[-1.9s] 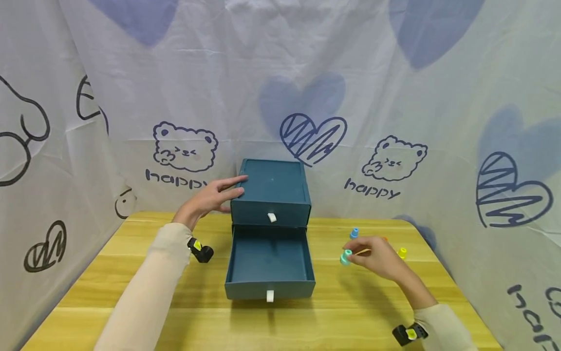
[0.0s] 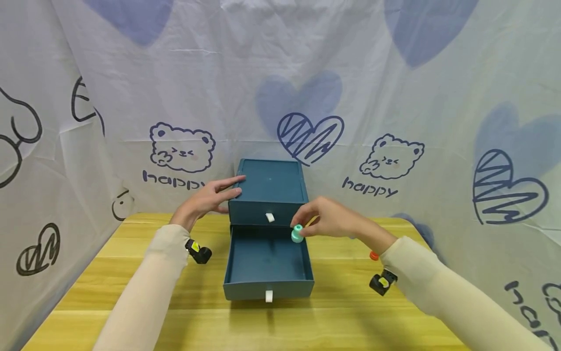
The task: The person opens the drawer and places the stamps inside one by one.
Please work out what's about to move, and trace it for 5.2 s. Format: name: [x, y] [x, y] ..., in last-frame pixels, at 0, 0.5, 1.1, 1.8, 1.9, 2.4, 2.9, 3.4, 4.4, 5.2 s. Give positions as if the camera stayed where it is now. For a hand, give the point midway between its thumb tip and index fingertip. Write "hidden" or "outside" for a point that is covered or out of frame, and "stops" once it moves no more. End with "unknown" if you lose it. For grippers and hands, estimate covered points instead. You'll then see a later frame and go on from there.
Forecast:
mint green stamp: [297, 234] [277, 237] [258, 240] [243, 255] [243, 257] [244, 267] stops
right hand: [293, 230] [273, 233] [253, 235] [241, 249] [240, 251] [243, 260] [245, 259] [244, 258] [294, 234] [352, 231]

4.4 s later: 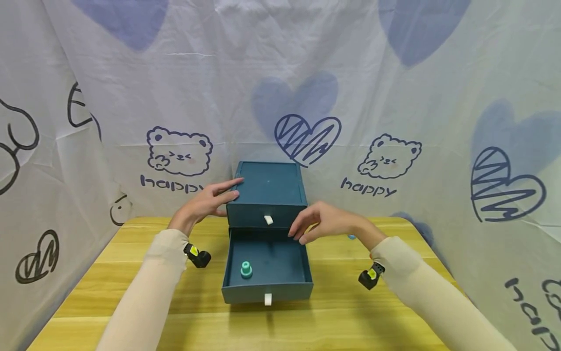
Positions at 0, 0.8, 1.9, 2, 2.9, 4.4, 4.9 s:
red stamp: [375, 253] [375, 253] [374, 255] [375, 254] [368, 245] [320, 237] [300, 242]
right hand: [293, 236] [351, 231] [369, 247] [369, 248] [362, 239] [316, 232] [297, 236]

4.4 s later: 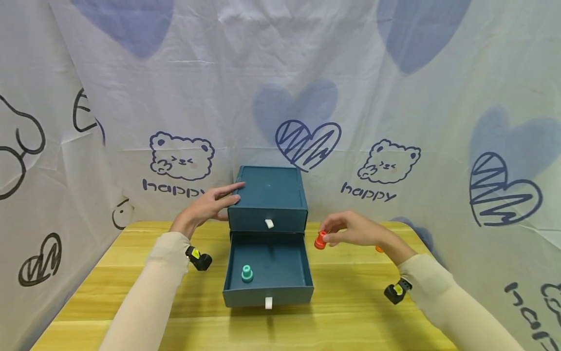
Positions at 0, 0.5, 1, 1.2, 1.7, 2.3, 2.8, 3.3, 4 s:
red stamp: [321, 240] [301, 245] [286, 252] [285, 257] [282, 264] stops
right hand: [317, 235] [297, 239] [283, 247] [282, 250] [280, 256] [279, 255] [282, 249] [282, 287] [266, 305]

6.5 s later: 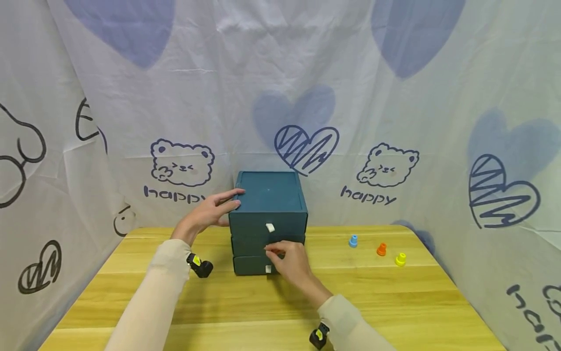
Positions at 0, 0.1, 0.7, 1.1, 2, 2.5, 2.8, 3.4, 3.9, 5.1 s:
dark teal drawer with white pull tab: [263, 266] [263, 266] [263, 266] [263, 266] [263, 265] [263, 266] [262, 268] [263, 273] [265, 277] [264, 286]
right hand: [264, 247] [265, 247] [265, 247] [267, 252] [266, 263] [265, 266] [265, 269] [264, 278] [264, 288] [262, 306]

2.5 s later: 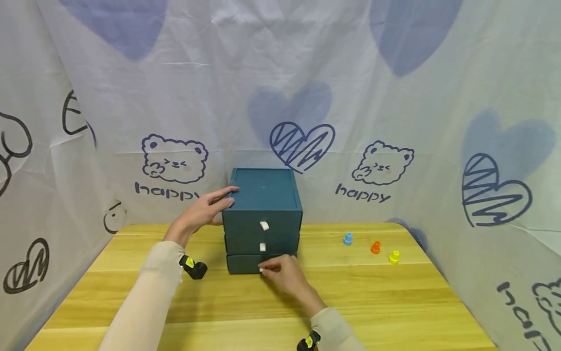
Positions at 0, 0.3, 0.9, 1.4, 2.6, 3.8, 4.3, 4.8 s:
dark teal drawer with white pull tab: [258, 264] [256, 266] [258, 271] [259, 276] [258, 284] [259, 290] stops
right hand: [259, 264] [259, 267] [259, 276] [258, 286] [256, 305] [269, 305] [313, 264] [364, 241]

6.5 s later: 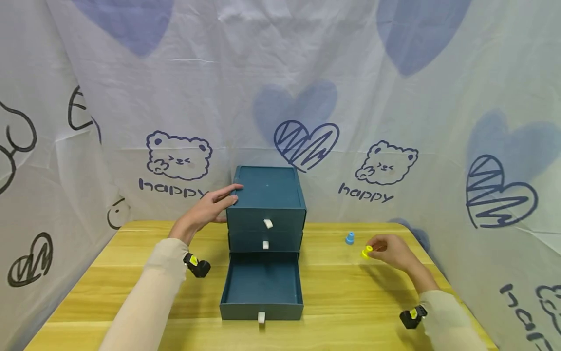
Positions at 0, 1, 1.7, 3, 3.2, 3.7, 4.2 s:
yellow stamp: [367, 252] [312, 257] [279, 267] [244, 286] [242, 290] [236, 298] [236, 298]
right hand: [361, 248] [309, 253] [277, 262] [243, 280] [241, 283] [243, 282] [267, 267]

